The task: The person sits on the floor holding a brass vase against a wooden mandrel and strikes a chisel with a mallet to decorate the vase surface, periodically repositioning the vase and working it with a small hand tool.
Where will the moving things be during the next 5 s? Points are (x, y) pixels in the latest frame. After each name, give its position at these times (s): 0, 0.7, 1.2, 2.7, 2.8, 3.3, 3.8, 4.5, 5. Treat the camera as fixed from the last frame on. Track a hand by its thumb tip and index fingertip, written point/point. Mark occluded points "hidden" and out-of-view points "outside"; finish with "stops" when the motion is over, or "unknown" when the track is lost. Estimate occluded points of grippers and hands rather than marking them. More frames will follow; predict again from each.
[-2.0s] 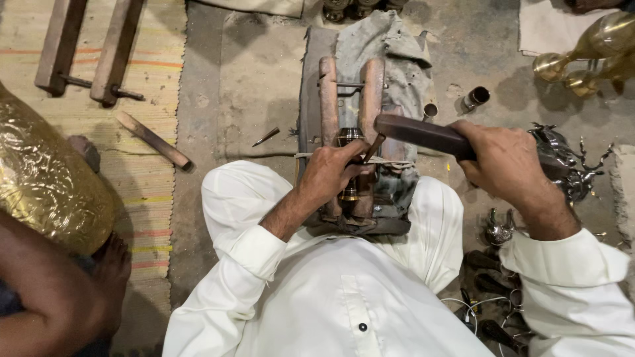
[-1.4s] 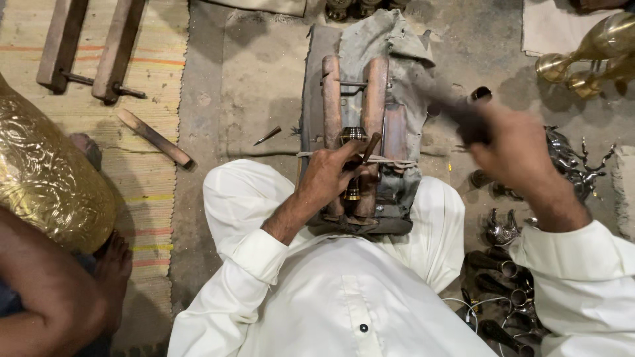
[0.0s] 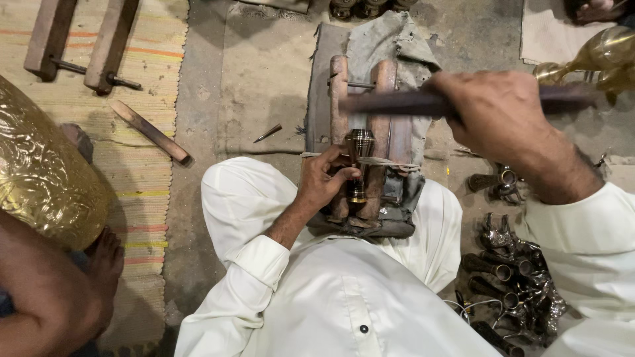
dark wooden mallet stick: (466, 101) (356, 123) (413, 127) (480, 139) (460, 119) (450, 101) (467, 124) (377, 112) (437, 134)
small metal chisel: (351, 154) (306, 154) (357, 158) (362, 153) (360, 153) (357, 154) (333, 145) (314, 150) (378, 150)
left hand: (357, 168)/(353, 151) (320, 177)/(315, 159) (370, 172)/(367, 145) (366, 169)/(359, 145) (363, 170)/(357, 146) (363, 172)/(354, 148) (347, 159)/(342, 146) (329, 173)/(324, 152) (375, 171)/(373, 147)
right hand: (452, 108)/(439, 91) (359, 146)/(367, 121) (400, 150)/(400, 133) (475, 145)/(467, 127) (470, 138)/(467, 114) (459, 116)/(450, 100) (450, 131)/(442, 115) (365, 148)/(360, 130) (431, 159)/(439, 134)

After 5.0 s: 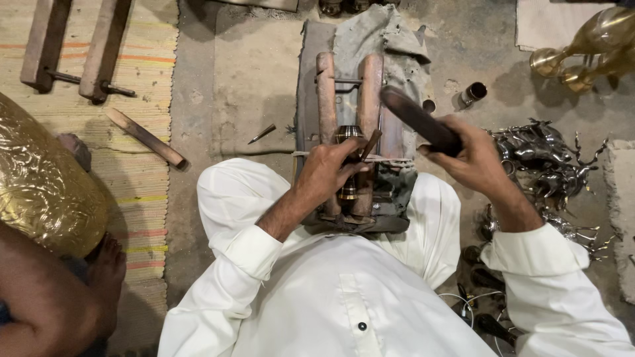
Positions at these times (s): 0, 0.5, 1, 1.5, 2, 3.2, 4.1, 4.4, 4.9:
dark wooden mallet stick: (429, 127) (456, 130) (454, 112) (453, 111) (410, 102) (417, 121) (457, 108) (466, 138) (415, 255)
small metal chisel: (369, 146) (372, 148) (352, 149) (345, 150) (319, 143) (356, 150) (356, 152) (326, 142) (283, 171)
left hand: (367, 167)/(364, 143) (370, 167)/(366, 147) (355, 167)/(346, 146) (350, 167)/(344, 148) (336, 161)/(328, 153) (358, 167)/(352, 143) (359, 171)/(350, 147) (339, 161)/(335, 149) (293, 185)/(284, 174)
right hand: (423, 152)/(430, 126) (466, 154)/(460, 127) (467, 142)/(466, 111) (443, 112)/(432, 100) (413, 120)/(413, 97) (413, 147)/(421, 119) (459, 118)/(453, 96) (461, 154)/(453, 132) (423, 213)/(426, 204)

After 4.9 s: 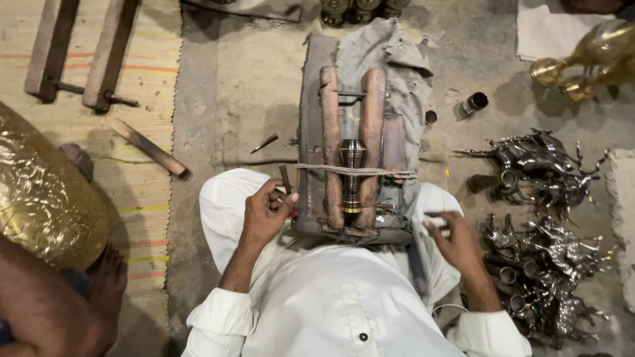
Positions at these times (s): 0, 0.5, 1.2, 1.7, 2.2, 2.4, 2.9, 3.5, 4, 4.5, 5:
small metal chisel: (286, 181) (283, 199) (299, 203) hidden hidden hidden hidden hidden hidden hidden hidden
metal divider tool: hidden (393, 147) (404, 151) (428, 199) (405, 208) (422, 177) (425, 189) (395, 180) (388, 185) (382, 181) (383, 180)
grey cord loop: (355, 172) (355, 172) (355, 172) (355, 172) (366, 179) (370, 196) (372, 206) (360, 207) stops
left hand: (295, 196)/(287, 185) (288, 213)/(284, 209) (303, 219)/(298, 213) (336, 181)/(323, 145) (359, 185)/(342, 168) (357, 194)/(340, 196) (364, 183)/(353, 137) (363, 174)/(353, 140) (359, 188)/(362, 165) (360, 183)/(362, 165) (361, 189)/(363, 165)
right hand: (426, 223)/(428, 214) (382, 141)/(385, 132) (416, 137)/(416, 135) (437, 171)/(426, 166) (411, 205)/(395, 188) (411, 181)/(414, 163) (416, 201)/(414, 181) (387, 188)/(390, 166) (391, 195)/(378, 185) (389, 188)/(383, 182) (389, 186)/(385, 180)

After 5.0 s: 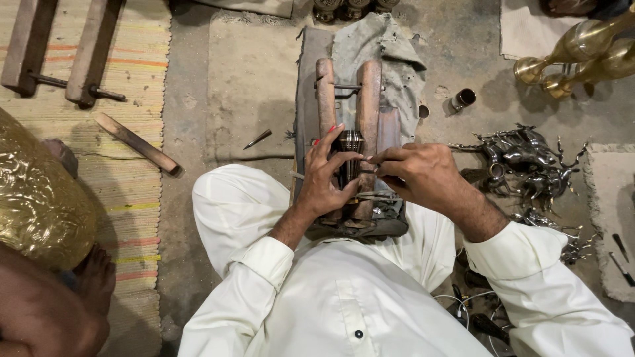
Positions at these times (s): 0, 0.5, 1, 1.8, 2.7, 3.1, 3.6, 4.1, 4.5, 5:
metal divider tool: (379, 172) (382, 167) (371, 159) (374, 159) (372, 170) (368, 170) (377, 167) (383, 163) (378, 159) (369, 154)
left hand: (357, 182)/(359, 157) (357, 164)/(343, 131) (355, 161)/(341, 127) (356, 161)/(343, 128) (352, 162)/(342, 128) (361, 174)/(343, 129) (354, 157)/(343, 131) stops
right hand: (385, 177)/(381, 171) (378, 175)/(379, 157) (374, 164)/(367, 159) (375, 166)/(374, 154) (369, 194)/(370, 178) (371, 193)/(367, 179) (380, 179)/(374, 158) (382, 176)/(376, 159) (387, 161)/(382, 150) (382, 159)/(371, 151)

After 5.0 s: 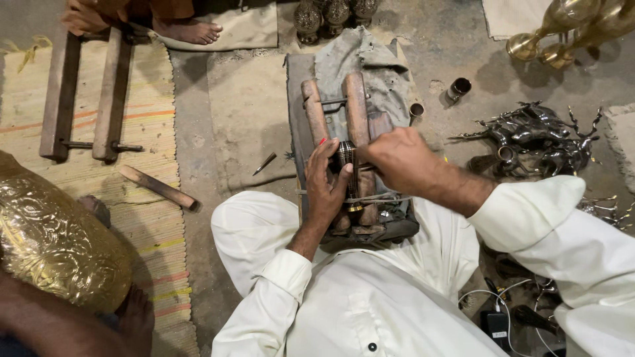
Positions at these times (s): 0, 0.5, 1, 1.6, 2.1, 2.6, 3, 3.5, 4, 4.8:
metal divider tool: (367, 161) (370, 164) (389, 157) (388, 173) (388, 174) (372, 173) (387, 168) (406, 169) (375, 170) (368, 162)
left hand: (350, 165)/(336, 144) (339, 166)/(334, 145) (355, 177)/(345, 142) (356, 176)/(335, 140) (357, 176)/(335, 141) (357, 177)/(338, 142) (355, 179)/(337, 138) (362, 178)/(335, 133) (362, 183)/(342, 136) (348, 171)/(344, 138)
right hand: (381, 163)/(369, 158) (385, 160)/(377, 155) (385, 171)/(384, 150) (386, 178)/(384, 165) (385, 179)/(383, 166) (375, 179)/(370, 170) (382, 172)/(382, 161) (402, 182)/(397, 162) (380, 174)/(365, 167) (383, 167)/(366, 165)

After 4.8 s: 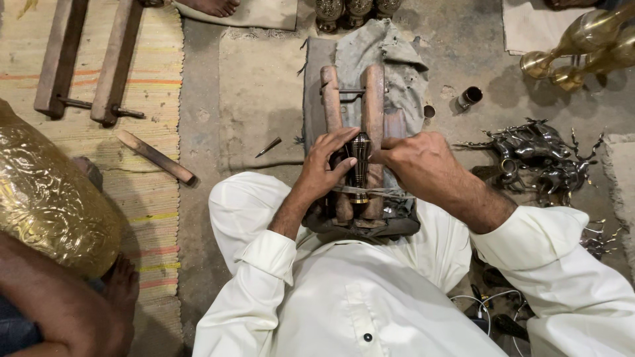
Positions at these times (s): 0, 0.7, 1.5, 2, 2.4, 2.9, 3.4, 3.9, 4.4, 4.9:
metal divider tool: (379, 156) (379, 157) (380, 164) (412, 163) (397, 167) (401, 169) (392, 168) (375, 159) (371, 154) (368, 149)
left hand: (355, 163)/(357, 129) (358, 161)/(357, 128) (355, 161)/(354, 130) (355, 149)/(355, 131) (358, 148)/(353, 126) (356, 150)/(357, 131) (363, 150)/(360, 131) (368, 168)/(357, 125) (365, 164)/(361, 129) (359, 164)/(361, 151)
right hand: (394, 163)/(376, 159) (396, 167)/(380, 158) (391, 171)/(375, 163) (403, 172)/(407, 151) (393, 176)/(393, 158) (397, 175)/(398, 157) (389, 175)/(390, 158) (377, 165)/(373, 164) (375, 170)/(375, 164) (382, 153)/(372, 150)

